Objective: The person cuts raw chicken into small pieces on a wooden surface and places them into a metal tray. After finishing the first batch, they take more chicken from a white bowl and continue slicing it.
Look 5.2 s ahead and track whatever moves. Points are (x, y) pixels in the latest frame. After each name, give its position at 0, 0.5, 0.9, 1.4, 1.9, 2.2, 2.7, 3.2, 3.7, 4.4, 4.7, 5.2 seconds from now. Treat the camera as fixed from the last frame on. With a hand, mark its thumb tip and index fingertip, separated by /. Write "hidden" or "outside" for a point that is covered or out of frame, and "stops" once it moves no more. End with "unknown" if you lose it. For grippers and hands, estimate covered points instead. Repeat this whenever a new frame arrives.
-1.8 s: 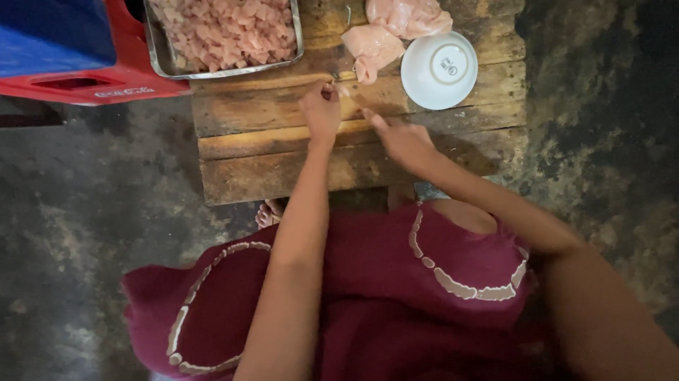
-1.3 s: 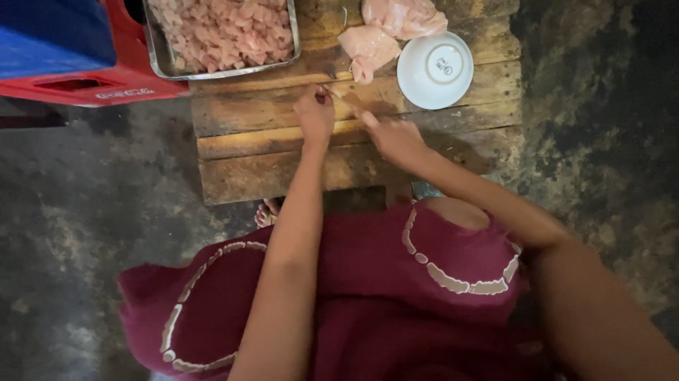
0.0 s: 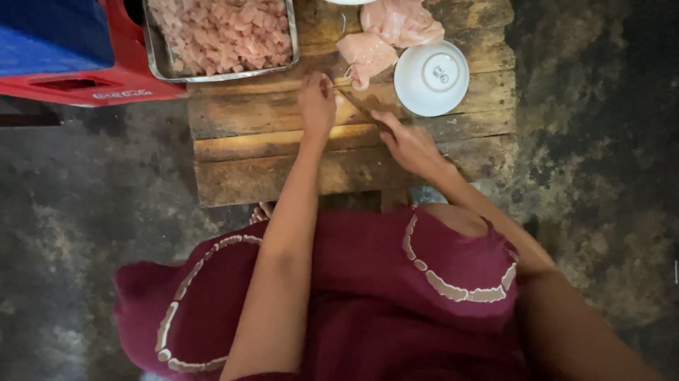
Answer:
kitchen knife: (365, 111) (353, 104) (353, 96) (344, 105) (405, 114) (403, 110) (386, 118) (353, 110) (352, 111) (349, 108) (352, 111) (344, 107)
small raw chicken scrap: (332, 92) (331, 91) (332, 90) (317, 99) (346, 97) hidden hidden hidden hidden hidden hidden hidden
short raw chicken strip: (360, 77) (360, 77) (360, 77) (360, 77) (360, 77) (360, 77) (333, 90) (325, 94) (321, 99) stops
left hand: (327, 83)/(325, 82) (327, 85)/(325, 83) (327, 77)/(324, 81) (294, 91)/(284, 85) (352, 107)/(353, 99) (250, 59)/(211, 10) (328, 91)/(330, 80) (326, 93)/(322, 93) (325, 96)/(323, 95) (331, 94)/(328, 94) (325, 97)/(319, 94) (329, 98)/(327, 93)
right hand: (382, 135)/(375, 111) (370, 131)/(364, 107) (367, 126)/(365, 102) (365, 137)/(356, 116) (408, 140)/(415, 119) (404, 137)/(412, 115) (396, 145)/(399, 122) (362, 136)/(357, 115) (370, 140)/(365, 118) (369, 139)/(365, 122) (369, 139)/(364, 117) (358, 129)/(357, 117)

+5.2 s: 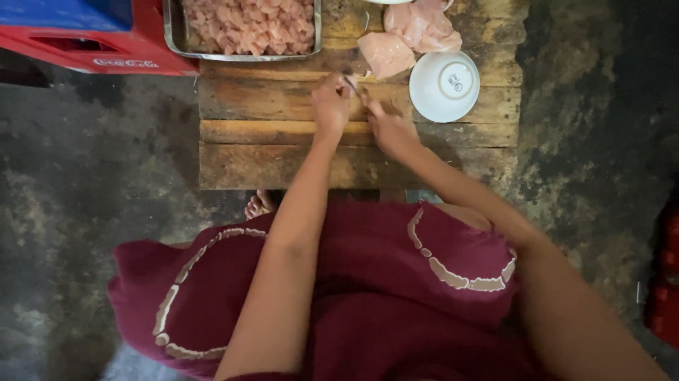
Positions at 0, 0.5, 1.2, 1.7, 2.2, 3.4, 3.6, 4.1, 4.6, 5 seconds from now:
kitchen knife: (361, 96) (358, 97) (359, 102) (352, 93) (350, 96) (430, 130) (423, 80) (371, 43) (404, 106) (390, 81)
short raw chicken strip: (347, 85) (346, 84) (333, 88) (346, 86) (344, 85) hidden hidden hidden hidden hidden
thick raw chicken chunk: (386, 54) (386, 54) (386, 54) (386, 54) (386, 54) (386, 54) (386, 54) (384, 34) (382, 45) (390, 45)
left hand: (347, 86)/(346, 80) (345, 87)/(343, 85) (339, 90)/(335, 91) (340, 89)/(340, 89) (339, 91)/(338, 90) (241, 21)/outside (336, 38)/(333, 23) (360, 50)/(356, 24) (358, 55)/(365, 33) (343, 85)/(339, 79)
right hand: (372, 120)/(371, 108) (367, 118)/(365, 104) (374, 129)/(375, 111) (367, 121)/(363, 99) (366, 123)/(364, 97) (444, 152)/(436, 132) (429, 109)/(432, 83) (377, 71)/(381, 45) (419, 139)/(416, 111) (403, 106)/(404, 80)

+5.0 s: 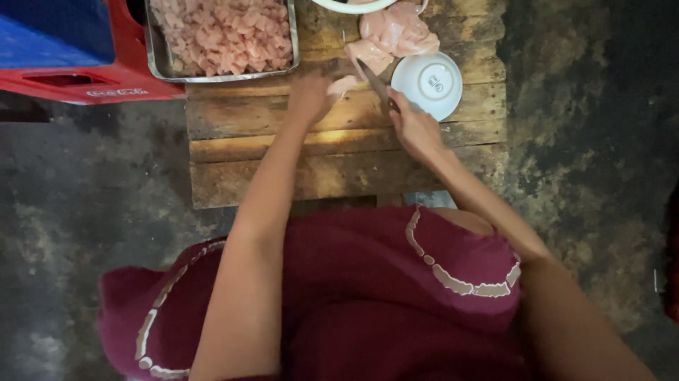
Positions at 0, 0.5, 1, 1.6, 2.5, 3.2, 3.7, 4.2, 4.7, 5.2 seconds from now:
kitchen knife: (379, 88) (370, 87) (353, 90) (337, 76) (344, 104) (365, 105) (360, 109) (359, 108) (356, 107) (370, 107)
raw chicken slice: (341, 87) (337, 80) (340, 81) (328, 78) (322, 92) (336, 97) (341, 94) (337, 94) stops
left hand: (336, 94)/(332, 89) (339, 86)/(328, 81) (335, 85)/(332, 85) (332, 83)/(321, 69) (324, 93)/(323, 92) (333, 101)/(332, 94) (341, 95)/(338, 92) (337, 96)/(334, 93) (334, 97)/(332, 93) (340, 98)/(339, 100)
right hand: (394, 112)/(393, 86) (385, 121)/(387, 93) (380, 132)/(365, 104) (363, 110)/(352, 86) (360, 129)/(355, 107) (383, 133)/(380, 105) (384, 140)/(368, 114) (387, 139)/(370, 113) (378, 136)/(370, 114) (386, 138)/(380, 113)

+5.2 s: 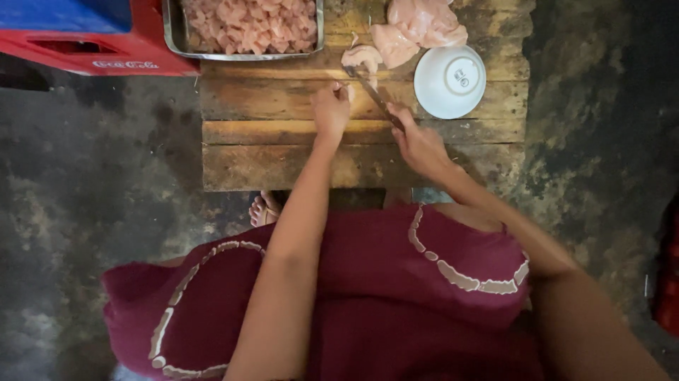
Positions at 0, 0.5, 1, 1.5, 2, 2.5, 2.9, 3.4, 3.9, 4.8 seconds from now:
kitchen knife: (379, 102) (366, 105) (366, 110) (441, 144) (432, 134) (373, 71) (365, 81) (379, 100) (357, 95) (364, 95)
raw chicken slice: (344, 91) (346, 93) (344, 94) (386, 102) hidden hidden hidden hidden hidden hidden
thin raw chicken strip: hidden hidden hidden hidden hidden (345, 65) (344, 69) (340, 72) (343, 79) (343, 78)
left hand: (346, 89)/(345, 91) (347, 95)/(343, 95) (345, 95)/(343, 96) (384, 103)/(384, 103) (344, 47)/(345, 36) (353, 88)/(348, 90) (344, 74)/(342, 69) (335, 74)/(334, 70) (337, 75)/(335, 74) (344, 89)/(342, 86)
right hand: (393, 134)/(389, 108) (384, 134)/(379, 111) (382, 135)/(379, 112) (449, 169)/(447, 148) (442, 160)/(442, 138) (390, 98)/(389, 71) (384, 109)/(380, 85) (396, 129)/(390, 106) (372, 123)/(367, 100) (387, 130)/(381, 107)

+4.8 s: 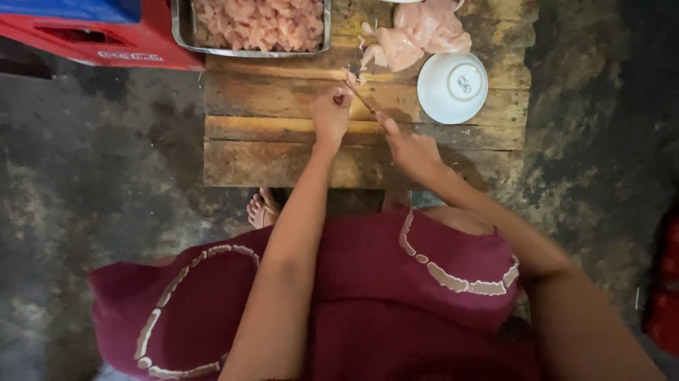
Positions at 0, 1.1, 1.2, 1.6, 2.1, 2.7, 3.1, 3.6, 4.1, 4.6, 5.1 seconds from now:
kitchen knife: (367, 105) (369, 106) (375, 111) (363, 104) (359, 104) (352, 106) (376, 129) (368, 98) (373, 112) (395, 113) (421, 121)
thin raw chicken strip: (346, 87) (349, 86) (346, 91) (350, 89) (351, 93) (350, 94) (352, 98) (329, 91) (341, 91) (355, 84) hidden
left hand: (347, 98)/(345, 95) (345, 92)/(343, 93) (347, 93)/(346, 94) (347, 96)/(344, 91) (345, 97)/(342, 96) (333, 92)/(331, 94) (330, 84)/(332, 79) (332, 97)/(332, 92) (341, 96)/(339, 96) (351, 87)/(349, 84) (386, 110)/(383, 106)
right hand: (389, 140)/(384, 117) (390, 139)/(383, 115) (392, 142)/(388, 119) (383, 134)/(378, 113) (377, 133)/(374, 112) (369, 130)/(367, 110) (402, 154)/(396, 128) (389, 116)/(374, 91) (393, 144)/(389, 118) (404, 144)/(411, 122) (422, 151)/(431, 128)

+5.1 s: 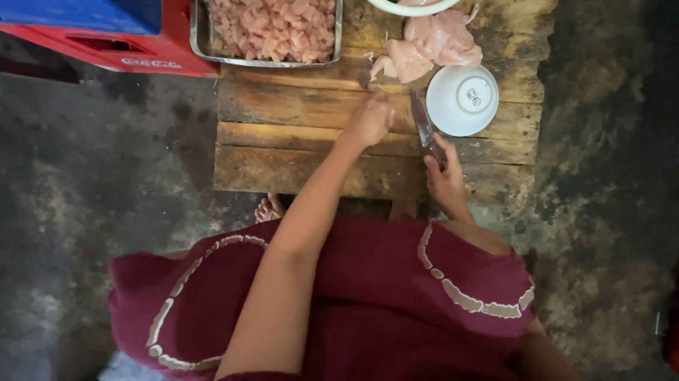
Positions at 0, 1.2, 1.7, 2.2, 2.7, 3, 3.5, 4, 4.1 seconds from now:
kitchen knife: (424, 129) (384, 104) (364, 86) (368, 99) (378, 111) (364, 102) (357, 98) (386, 115) (374, 117)
curved raw chicken strip: (382, 67) (366, 82) (363, 85) stops
left hand: (390, 117)/(387, 113) (360, 93)/(357, 88) (359, 89)/(357, 87) (359, 90)/(355, 89) (358, 97)/(357, 94) (351, 94)/(349, 91) (349, 95)/(346, 95) stops
right hand: (425, 159)/(434, 136) (397, 139)/(396, 114) (385, 127)/(381, 102) (388, 136)/(380, 112) (392, 147)/(390, 124) (380, 135)/(377, 114) (381, 135)/(367, 106) (399, 148)/(397, 124) (391, 144)/(381, 120)

